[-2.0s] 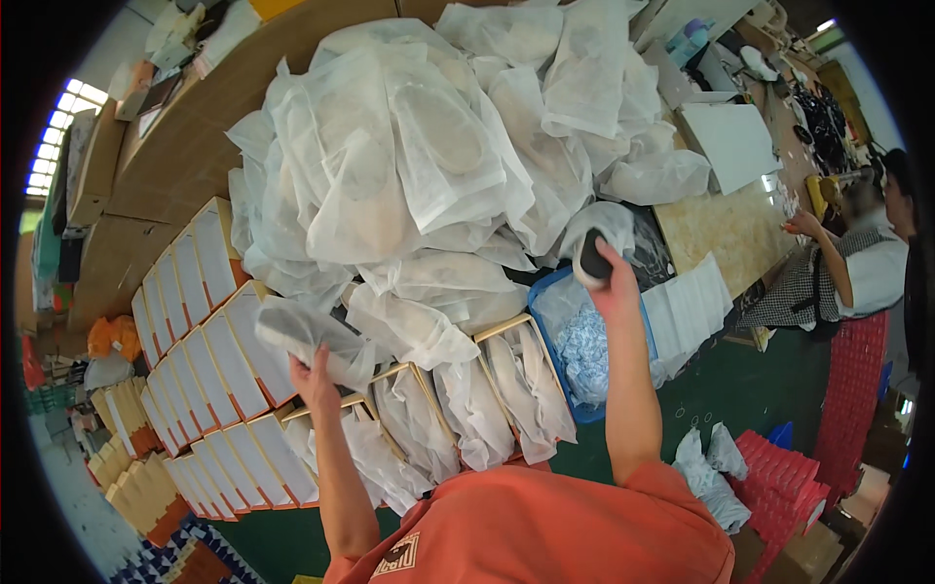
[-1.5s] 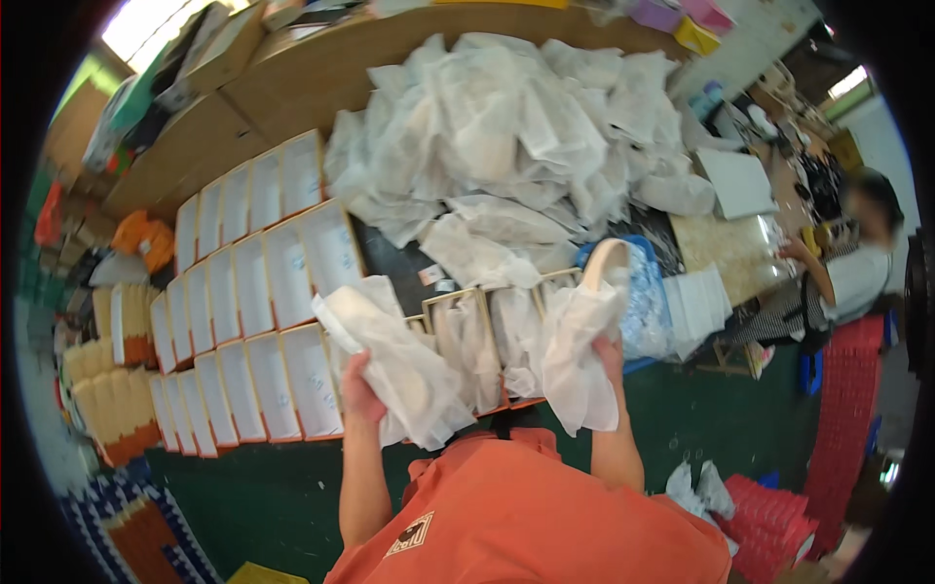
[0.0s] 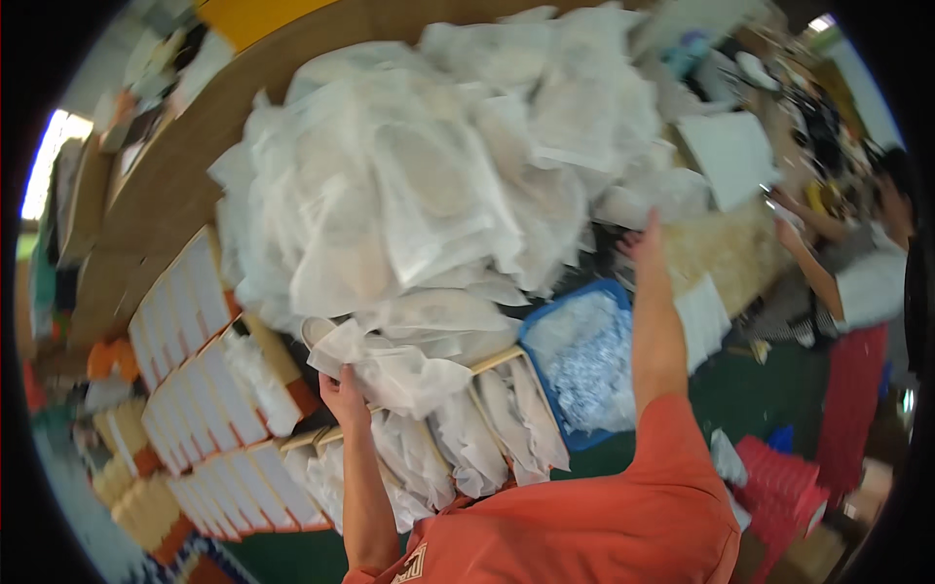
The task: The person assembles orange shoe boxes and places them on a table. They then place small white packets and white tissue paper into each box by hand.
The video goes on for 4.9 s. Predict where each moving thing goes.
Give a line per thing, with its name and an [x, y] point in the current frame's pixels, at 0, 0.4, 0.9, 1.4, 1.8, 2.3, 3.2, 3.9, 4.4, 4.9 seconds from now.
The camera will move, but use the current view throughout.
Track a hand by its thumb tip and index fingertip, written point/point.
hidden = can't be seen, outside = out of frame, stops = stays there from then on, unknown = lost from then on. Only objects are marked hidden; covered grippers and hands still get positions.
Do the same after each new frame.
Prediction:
shoe in white bag: [383, 365] [284, 378] [297, 490] [278, 462] [276, 487] stops
shoe in white bag: [653, 196] [646, 184] [429, 442] [283, 482] stops
shoe in white bag: [438, 317] [438, 317] [438, 317] [438, 317] [438, 317] [435, 333] [226, 388] [228, 396] stops
shoe in white bag: hidden hidden hidden hidden [621, 190] [591, 221] [235, 393] stops
shoe in white bag: hidden hidden hidden hidden hidden hidden [297, 430] [449, 336] [328, 443] [264, 517]
shoe in white bag: hidden hidden hidden hidden hidden hidden hidden [613, 178] [564, 226] [378, 436]
left hand: [347, 362]/[336, 350] [306, 417]/[296, 382] [308, 502]/[321, 483] [316, 487]/[294, 477] [324, 433]/[304, 418] [398, 353]/[397, 331] [244, 409]/[226, 392] [444, 338]/[453, 322] [327, 456]/[342, 435] [261, 523]/[268, 502]
right hand: [649, 208]/[639, 219] [643, 198]/[631, 192] [466, 424]/[454, 398] [317, 556]/[297, 532] [607, 216]/[600, 215] [592, 254]/[583, 242] [213, 481]/[192, 456] [592, 217]/[586, 214] [576, 239]/[561, 227] [391, 461]/[367, 429]

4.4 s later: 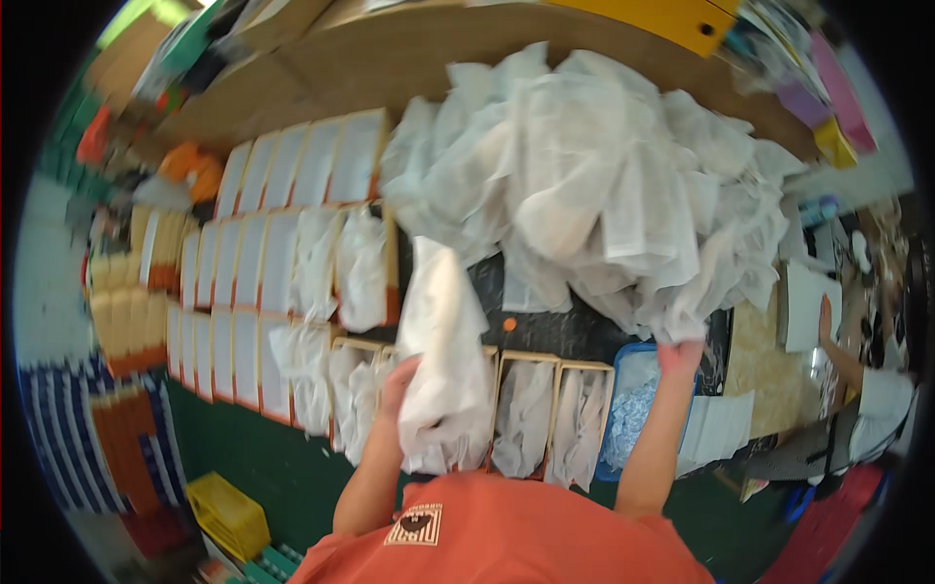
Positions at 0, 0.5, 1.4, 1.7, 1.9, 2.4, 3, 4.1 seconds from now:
shoe in white bag: [441, 350] [275, 390] [273, 366] stops
shoe in white bag: [698, 292] [476, 373] [282, 368] stops
shoe in white bag: [535, 280] [535, 280] [535, 280] [539, 307] [503, 325] [390, 374] [276, 259] hidden
shoe in white bag: hidden hidden [701, 237] [678, 232] [689, 257] [656, 391] [287, 259] [287, 259]
shoe in white bag: hidden hidden hidden hidden hidden [451, 228] [451, 228] [374, 301]
left hand: [413, 365]/[434, 356] [264, 394]/[284, 379] [460, 280]/[457, 270] [516, 271]/[525, 277] [468, 312]/[498, 315] [369, 363]/[400, 359] [291, 277]/[282, 261] [381, 367]/[401, 349]
right hand: [700, 306]/[693, 292] [468, 401]/[459, 363] [689, 333]/[691, 329] [688, 274]/[697, 268] [687, 301]/[696, 296] [637, 383]/[625, 355] [235, 326]/[229, 295] [726, 290]/[728, 285]

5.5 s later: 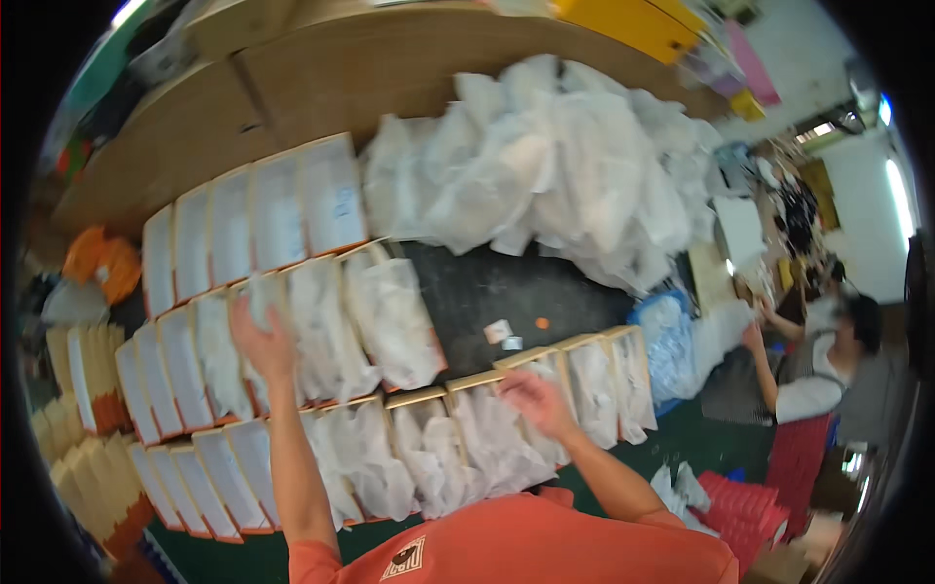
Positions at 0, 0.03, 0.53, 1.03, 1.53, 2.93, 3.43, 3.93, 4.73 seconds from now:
shoe in white bag: [489, 190] [489, 190] [497, 260] [537, 372] [331, 507] hidden [262, 484] [262, 484] hidden
shoe in white bag: hidden hidden [684, 193] [654, 227] [550, 398] hidden [271, 481] [271, 481] hidden
shoe in white bag: [595, 193] [595, 193] [595, 193] [595, 193] hidden [584, 192] [527, 365] [295, 458] [178, 375]
shoe in white bag: hidden hidden hidden hidden hidden [632, 215] [660, 259] [430, 308] [187, 371]
left hand: [279, 308]/[256, 290] [311, 289]/[289, 269] [466, 282]/[457, 268] [481, 379]/[506, 361] [310, 519]/[314, 498] [564, 177]/[552, 168] [505, 373]/[467, 338] [267, 455]/[283, 437] [239, 349]/[225, 338]
right hand: [507, 397]/[499, 381] [539, 383]/[533, 369] [682, 211]/[676, 213] [664, 247]/[654, 238] [520, 403]/[506, 388] [654, 201]/[651, 204] [677, 283]/[668, 271] [434, 350]/[428, 331] [646, 247]/[665, 239]

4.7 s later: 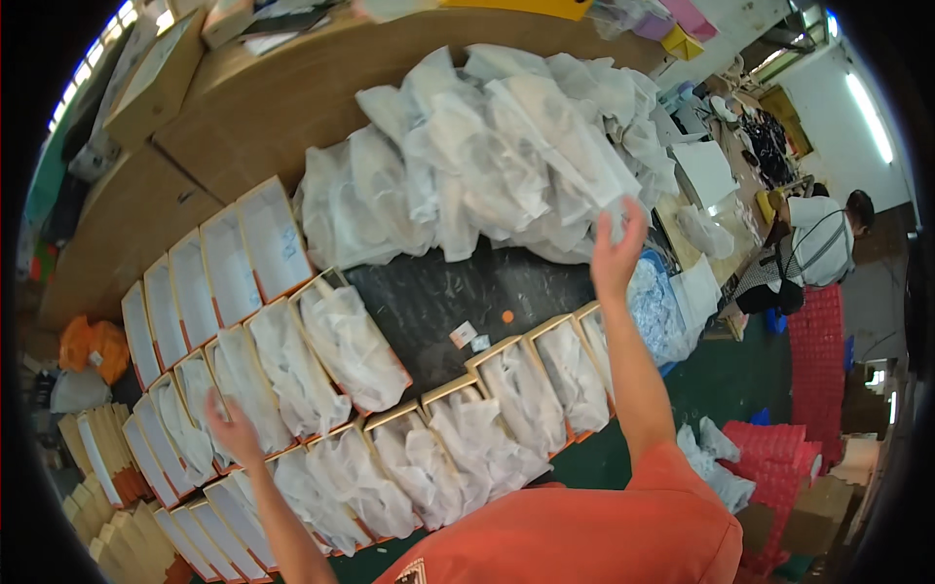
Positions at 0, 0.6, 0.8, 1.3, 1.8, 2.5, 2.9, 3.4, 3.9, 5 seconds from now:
shoe in white bag: hidden [459, 126] [467, 183] [448, 373] [342, 479] [238, 514] hidden hidden hidden [246, 527]
shoe in white bag: hidden [625, 204] [609, 210] [654, 266] [493, 392] [249, 519] stops
shoe in white bag: hidden hidden hidden hidden hidden hidden [440, 141] [444, 164] [477, 381] [162, 433]
shoe in white bag: hidden hidden hidden hidden hidden hidden [607, 239] [600, 258] [612, 313] [166, 436]
left hand: [228, 400]/[214, 393] [461, 178]/[443, 189] [414, 205]/[419, 205] [392, 369]/[414, 358] [309, 477]/[332, 457] [254, 517]/[234, 521] [368, 371]/[363, 361] [481, 229]/[471, 224] [428, 395]/[456, 374] [180, 451]/[163, 449]
right hand: [593, 216]/[613, 202] [638, 191]/[651, 199] [625, 192]/[628, 201] [669, 294]/[653, 284] [503, 418]/[486, 403] [367, 556]/[340, 545] [640, 252]/[644, 241] [635, 246]/[622, 227] [627, 314]/[612, 306] [363, 413]/[351, 390]

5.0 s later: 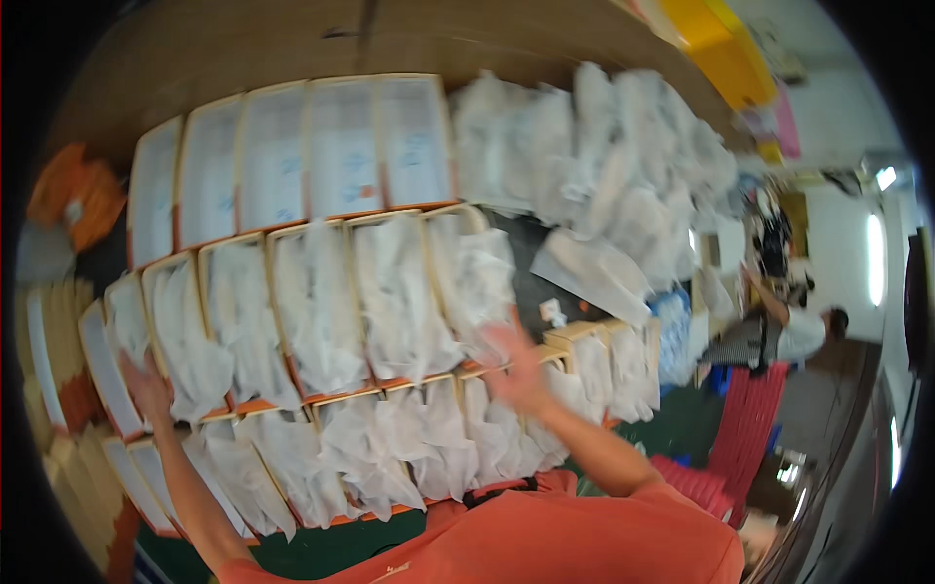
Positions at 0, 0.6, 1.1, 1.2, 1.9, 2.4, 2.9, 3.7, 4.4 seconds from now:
shoe in white bag: [131, 328] hidden hidden hidden [132, 351] stops
shoe in white bag: [592, 273] [592, 287] [576, 320] [581, 326] [550, 480] [195, 493] [223, 485] hidden hidden
shoe in white bag: hidden [685, 242] [650, 234] [648, 225] [613, 341] [204, 446] [204, 446] hidden hidden
shoe in white bag: hidden [623, 292] [623, 292] [623, 292] hidden hidden [610, 291] [606, 316] [555, 384]
shoe in white bag: hidden hidden hidden hidden hidden hidden hidden [654, 248] [686, 310]
left hand: [151, 358]/[128, 351] [538, 336]/[522, 325] [546, 342]/[531, 333] [548, 343]/[540, 336] [497, 470]/[523, 439] [188, 479]/[174, 472] [224, 473]/[201, 472] [602, 320]/[586, 309] [537, 384]/[531, 375]
right hand: [484, 368]/[482, 340] [587, 303]/[585, 303] [661, 248]/[660, 237] [660, 255]/[664, 245] [617, 360]/[600, 335] [234, 576]/[203, 538] [606, 315]/[610, 300] [670, 251]/[679, 240] [687, 322]/[670, 304]

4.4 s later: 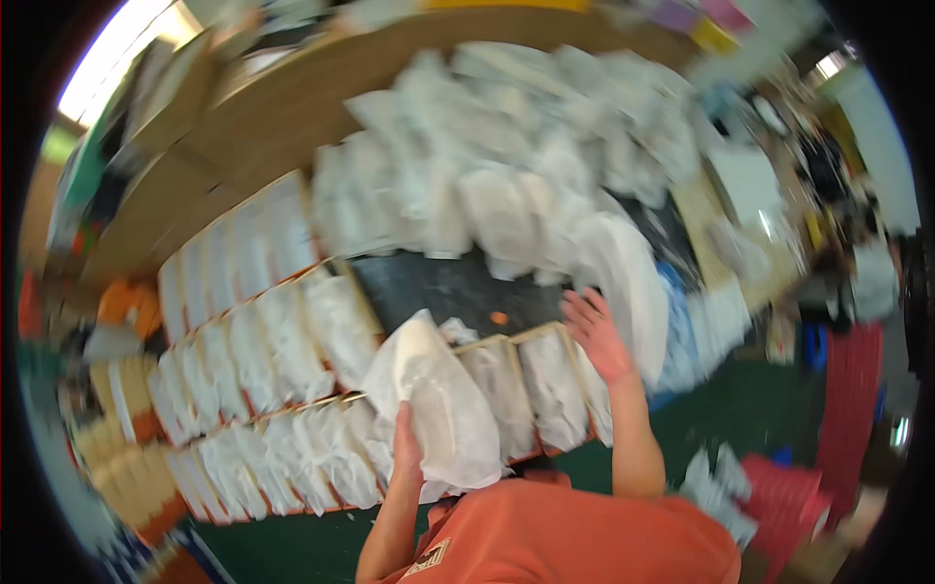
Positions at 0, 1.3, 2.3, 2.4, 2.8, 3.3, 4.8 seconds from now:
shoe in white bag: [435, 406] [284, 224] stops
shoe in white bag: [621, 292] [295, 220] stops
shoe in white bag: hidden [353, 259] [326, 361] [276, 352] [242, 249] stops
shoe in white bag: hidden [611, 225] [558, 288] [450, 283] [252, 242] stops
shoe in white bag: hidden hidden hidden hidden [277, 212] [358, 188] [201, 282]
shoe in white bag: hidden hidden hidden hidden hidden [600, 234] [215, 282]
left hand: [401, 406]/[422, 398] [337, 282]/[329, 274] [306, 370]/[342, 351] [262, 354]/[288, 340] [262, 263]/[251, 242] [360, 214]/[347, 221] [207, 288]/[200, 283]
right hand: [618, 310]/[592, 291] [638, 204]/[634, 208] [536, 319]/[518, 305] [444, 310]/[445, 291] [228, 325]/[221, 294] [620, 282]/[625, 270] [215, 283]/[223, 254]

